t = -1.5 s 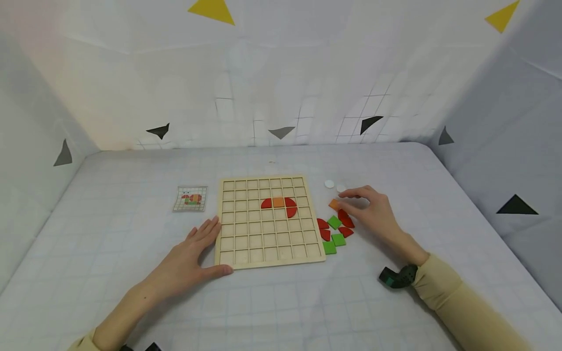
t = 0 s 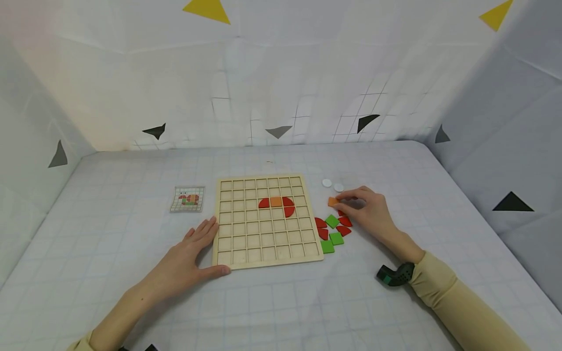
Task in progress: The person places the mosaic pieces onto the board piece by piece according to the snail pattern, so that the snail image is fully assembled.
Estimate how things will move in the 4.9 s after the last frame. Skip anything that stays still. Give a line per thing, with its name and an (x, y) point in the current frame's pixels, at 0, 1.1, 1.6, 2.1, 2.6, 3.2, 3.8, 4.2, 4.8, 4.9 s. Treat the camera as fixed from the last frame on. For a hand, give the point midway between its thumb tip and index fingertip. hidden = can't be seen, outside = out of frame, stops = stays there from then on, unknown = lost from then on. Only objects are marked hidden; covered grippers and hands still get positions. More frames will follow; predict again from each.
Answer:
orange square tile: (333, 202) (335, 200) (336, 198) (312, 204) (288, 210) (277, 211) stops
right hand: (343, 203) (345, 201) (346, 199) (323, 206) (298, 210) (286, 212) stops

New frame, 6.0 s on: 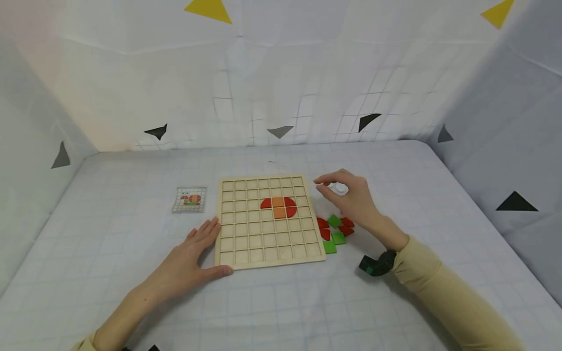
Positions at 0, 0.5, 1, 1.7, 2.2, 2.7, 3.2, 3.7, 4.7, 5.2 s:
red quarter-circle tile: (346, 209) (346, 209) (346, 210) (342, 206) (342, 206) (323, 204) (286, 210) (266, 211) stops
right hand: (323, 187) (355, 199) (357, 208) (352, 209) (353, 207) (334, 206) (295, 211) (274, 213) stops

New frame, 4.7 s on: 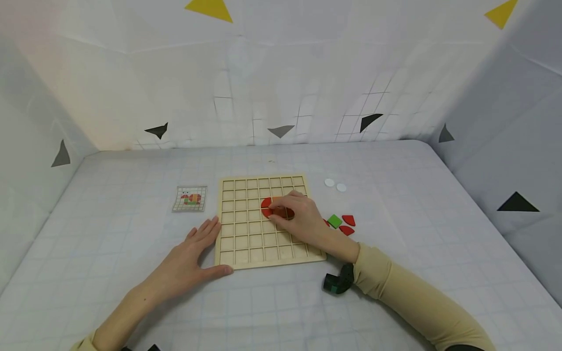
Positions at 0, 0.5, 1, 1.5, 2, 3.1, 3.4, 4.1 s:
red quarter-circle tile: (323, 223) (323, 223) (323, 223) (323, 223) (323, 223) (322, 223) (322, 223) (323, 211)
right hand: (275, 213) (276, 213) (276, 212) (311, 195) (340, 207) (330, 224) (330, 224) (330, 213)

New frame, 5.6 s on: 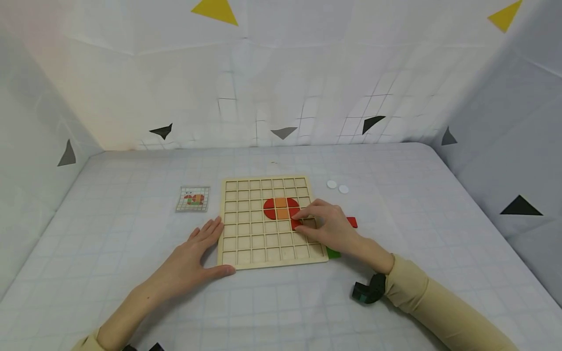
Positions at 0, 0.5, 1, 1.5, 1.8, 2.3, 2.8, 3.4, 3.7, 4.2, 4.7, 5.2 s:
green square tile: (337, 223) (337, 223) (337, 223) (337, 223) (337, 223) (338, 222) (336, 222) (336, 222) (336, 222) (333, 214) (311, 202) (292, 206)
right hand: (301, 226) (301, 226) (302, 226) (312, 216) (338, 212) (347, 219) (347, 221) (346, 221) (346, 221) (344, 215) (322, 201) (303, 205)

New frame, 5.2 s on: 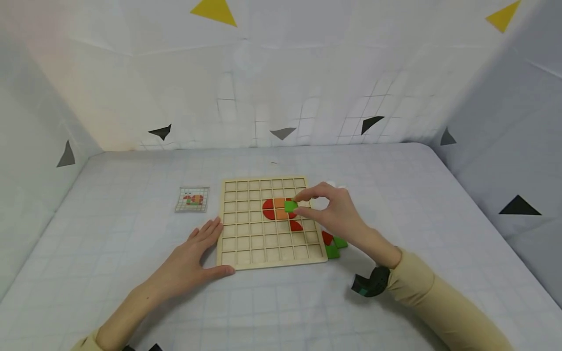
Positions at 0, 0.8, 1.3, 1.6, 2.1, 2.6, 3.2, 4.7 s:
green square tile: (291, 207) (283, 224) stops
green square tile: (341, 243) (341, 243) (341, 243) (341, 243) (341, 243) (341, 243) (340, 241) (337, 225)
right hand: (302, 206) (291, 226) (291, 227) (291, 227) (293, 226) (328, 220) (347, 239) (346, 226)

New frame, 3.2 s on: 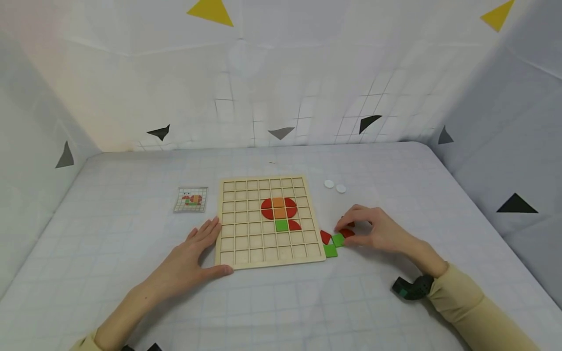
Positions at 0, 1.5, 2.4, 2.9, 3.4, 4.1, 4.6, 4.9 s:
green square tile: (338, 240) (335, 224) (285, 223) (270, 223) stops
right hand: (345, 237) (344, 225) (293, 223) (277, 225) (275, 229) (274, 228) (285, 218) (325, 207)

